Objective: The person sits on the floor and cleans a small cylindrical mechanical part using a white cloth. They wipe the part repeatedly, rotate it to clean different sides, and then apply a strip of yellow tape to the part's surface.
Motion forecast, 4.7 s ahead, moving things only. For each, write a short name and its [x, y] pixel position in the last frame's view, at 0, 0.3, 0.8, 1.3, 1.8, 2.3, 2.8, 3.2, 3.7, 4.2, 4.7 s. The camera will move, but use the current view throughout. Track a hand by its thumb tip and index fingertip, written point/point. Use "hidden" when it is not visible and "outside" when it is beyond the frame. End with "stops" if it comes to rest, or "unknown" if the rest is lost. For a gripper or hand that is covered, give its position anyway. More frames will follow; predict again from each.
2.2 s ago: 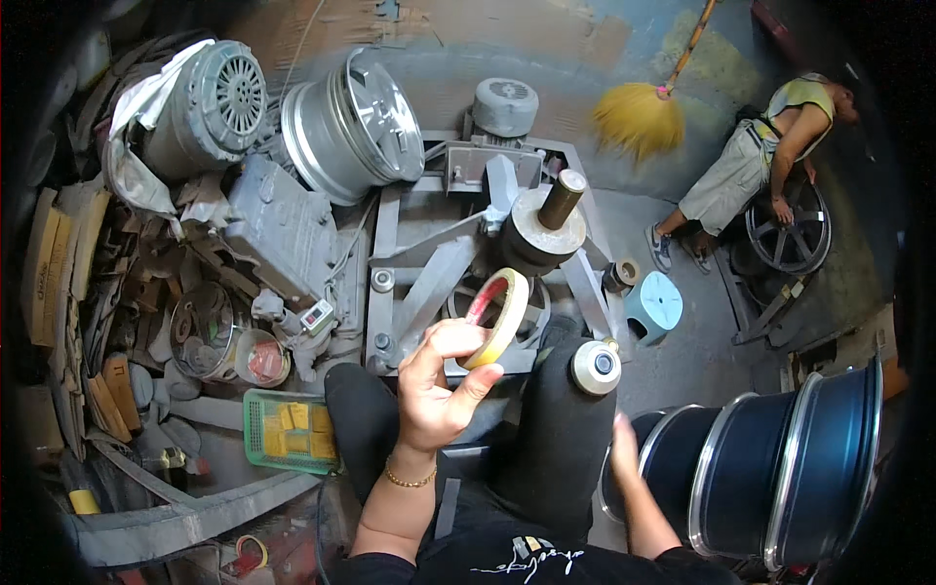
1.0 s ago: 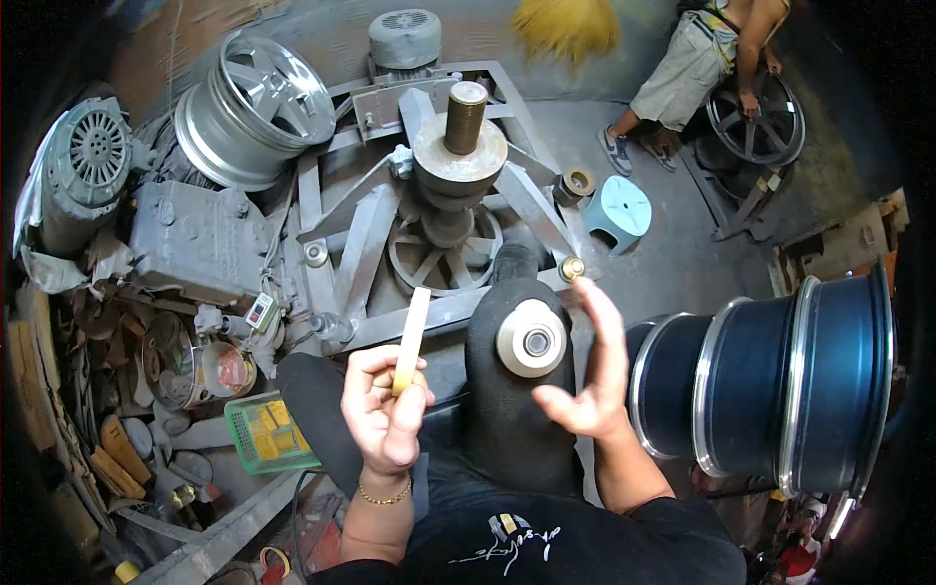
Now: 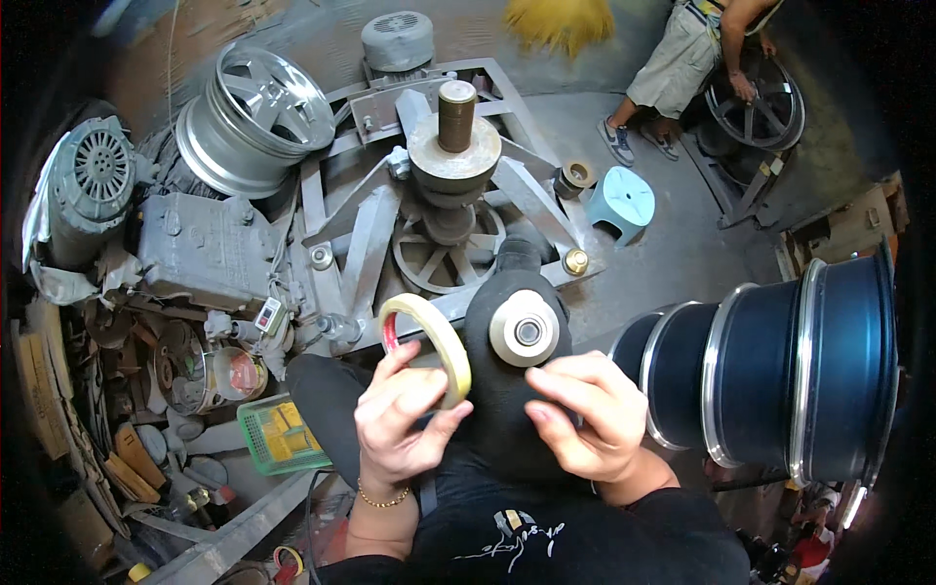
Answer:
roll of yellow masking tape: [424, 351] [444, 371] [447, 375] [442, 377] [421, 368] [437, 419] [445, 432] [439, 471] [453, 454] [435, 421] [424, 414]
left hand: [467, 404]/[446, 379] [483, 427]/[472, 402] [480, 429]/[483, 405] [476, 437]/[471, 410] [460, 417]/[444, 385] [430, 461]/[434, 418] [438, 471]/[446, 437] [379, 463]/[421, 434] [397, 372]/[446, 340] [437, 485]/[428, 457] [474, 467]/[454, 453]
right hand: [528, 409]/[533, 375] [504, 400]/[507, 362] [506, 403]/[510, 385] [637, 293]/[639, 306] [568, 373]/[586, 310] [487, 471]/[489, 394] [481, 439]/[468, 424] [486, 519]/[464, 487] [497, 474]/[473, 434] [503, 459]/[502, 412] [482, 449]/[476, 399]

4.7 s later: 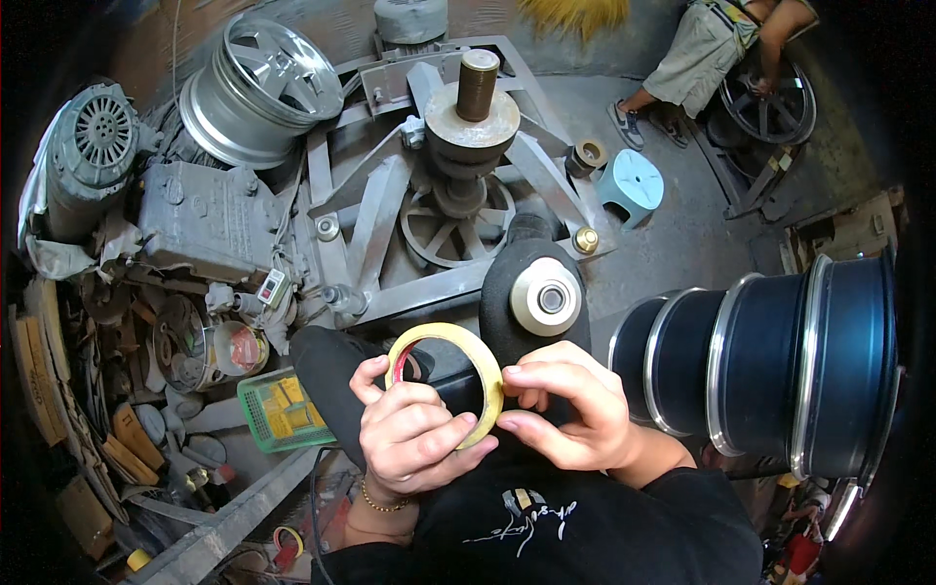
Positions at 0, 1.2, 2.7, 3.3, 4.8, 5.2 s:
roll of yellow masking tape: [445, 385] [445, 389] [467, 390] [460, 392] [462, 402] [425, 396]
left hand: [493, 441]/[475, 427] [497, 438]/[484, 428] [507, 436]/[490, 431] [507, 439]/[489, 432] [488, 424]/[461, 425] [444, 430]/[415, 420]
right hand: [506, 421]/[505, 367] [513, 413]/[504, 364] [539, 405]/[537, 355] [524, 408]/[533, 390] [580, 390]/[586, 374] [615, 375]/[617, 365]

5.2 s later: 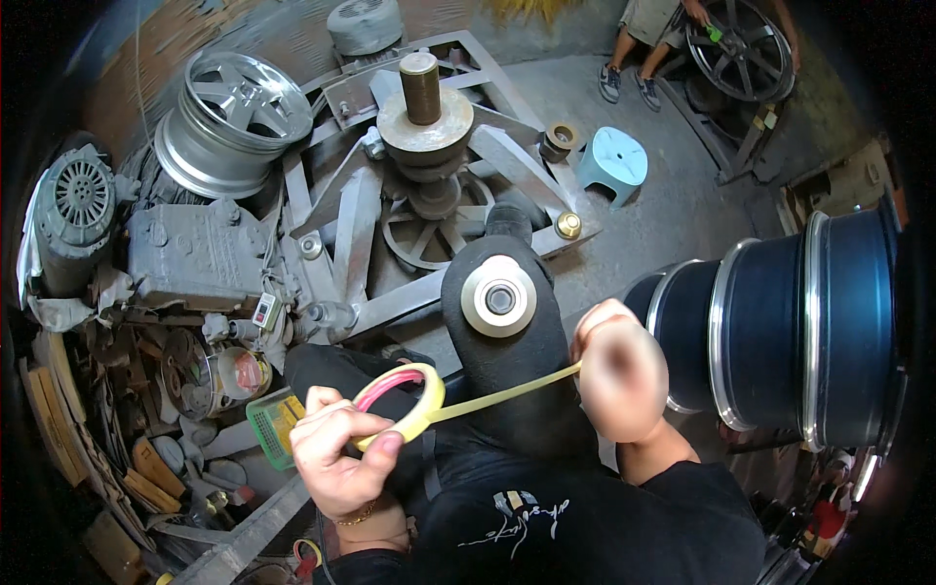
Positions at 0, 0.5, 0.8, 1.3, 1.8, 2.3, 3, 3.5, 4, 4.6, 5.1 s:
roll of yellow masking tape: [396, 405] [332, 397] [318, 378] [326, 326] [372, 73] [413, 92] [424, 113] stops
strip of yellow tape: [509, 392] [502, 382] [481, 375] [473, 450] [585, 394] [565, 416] [477, 457] [456, 448] [453, 446] [462, 434] [475, 391]
left hand: [407, 438]/[384, 429] [354, 418]/[322, 424] [328, 395]/[304, 411] [289, 333]/[278, 353] [410, 89]/[387, 93] [449, 102]/[430, 83] [334, 369]/[314, 349] [149, 327]/[147, 331] [142, 314]/[141, 321] [129, 339]/[130, 345] [177, 410]/[182, 385]
right hand: [580, 372]/[583, 360] [653, 337]/[647, 327] [636, 350]/[631, 334] [638, 443]/[652, 424] [634, 434]/[654, 408] [608, 439]/[623, 417] [546, 492]/[557, 469] [535, 468]/[535, 460] [524, 459]/[536, 446] [528, 450]/[538, 441] [548, 425]/[549, 387]

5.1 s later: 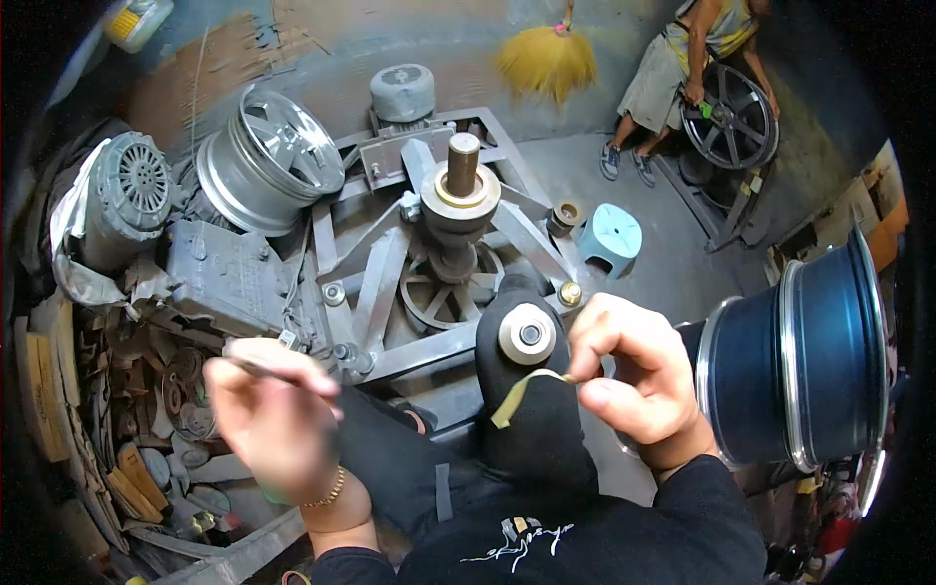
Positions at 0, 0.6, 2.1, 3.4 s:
strip of yellow tape: [526, 380] [474, 359] [501, 461] [483, 334]
small round metal part: [528, 333] [528, 333] [528, 333] [520, 365]
small flat dark brown piece: [263, 369] [475, 436] [486, 420] [576, 332]
left hand: [261, 386]/[266, 367] [457, 453]/[432, 417] [473, 434]/[462, 410] [526, 404]/[476, 340]
right hand: [578, 402]/[578, 375] [519, 446]/[492, 376] [552, 460]/[502, 421] [554, 390]/[558, 316]

